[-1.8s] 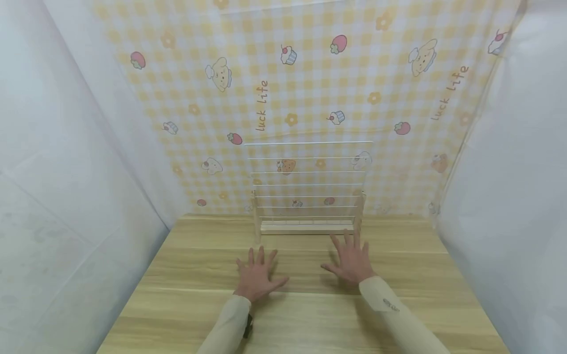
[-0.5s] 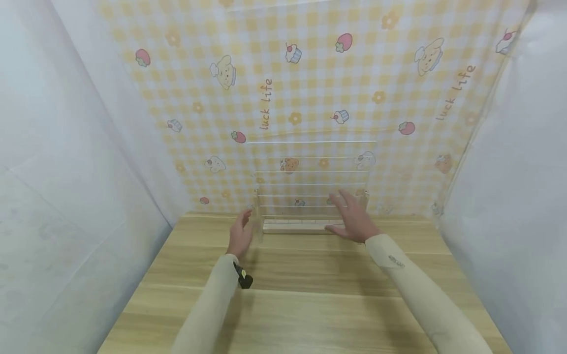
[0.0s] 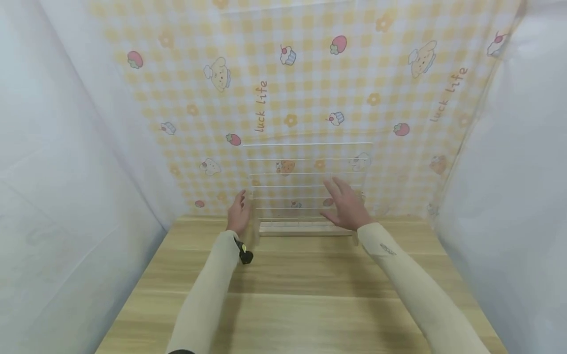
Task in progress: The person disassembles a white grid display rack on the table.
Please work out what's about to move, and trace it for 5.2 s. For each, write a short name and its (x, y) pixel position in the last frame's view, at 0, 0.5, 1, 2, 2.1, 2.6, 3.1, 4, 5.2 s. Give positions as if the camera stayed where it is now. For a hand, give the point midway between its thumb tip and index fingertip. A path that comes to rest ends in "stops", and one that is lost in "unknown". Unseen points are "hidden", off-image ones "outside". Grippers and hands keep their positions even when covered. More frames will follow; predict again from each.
white wire grid panel: (307, 188) (307, 188) (307, 188) (298, 193) (297, 195) (292, 203) stops
wooden rack base: (307, 229) (307, 229) (306, 229) (299, 235) (299, 237) (295, 247) stops
left hand: (243, 196) (248, 195) (247, 196) (240, 211) (239, 215) (236, 233) (237, 237) stops
right hand: (321, 198) (327, 189) (360, 195) (353, 195) (351, 195) (345, 195) (342, 192) (319, 184) (319, 186)

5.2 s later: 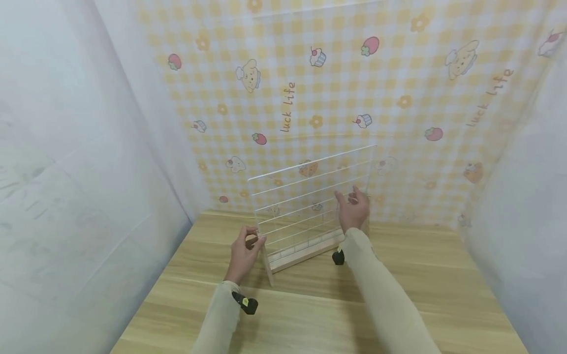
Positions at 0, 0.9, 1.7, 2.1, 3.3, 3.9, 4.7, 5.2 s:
white wire grid panel: (313, 206) (310, 179) (319, 163) (343, 184) (399, 266) (403, 278) (398, 279) (396, 279)
wooden rack base: (315, 249) (315, 249) (317, 249) (317, 249) (318, 250) (315, 252) (304, 255) (303, 256)
left hand: (258, 235) (259, 239) (260, 238) (260, 237) (260, 236) (261, 241) (254, 260) (255, 266)
right hand: (343, 188) (345, 158) (364, 132) (387, 155) (401, 220) (395, 231) (379, 236) (378, 239)

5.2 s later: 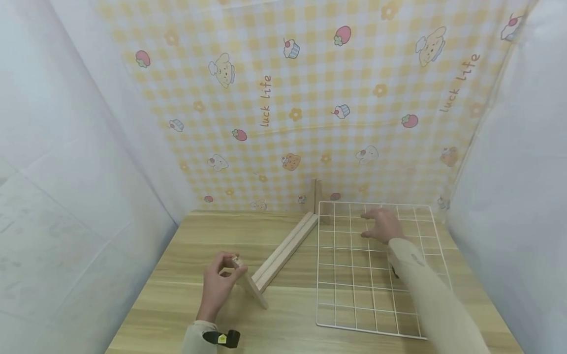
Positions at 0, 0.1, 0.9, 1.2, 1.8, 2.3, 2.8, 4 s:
left hand: (239, 263) (239, 265) (245, 272) (250, 276) (264, 285) (270, 288) (275, 291) (276, 291)
right hand: (361, 228) (360, 228) (357, 234) (355, 236) (354, 237) (354, 237) (354, 238) (362, 237)

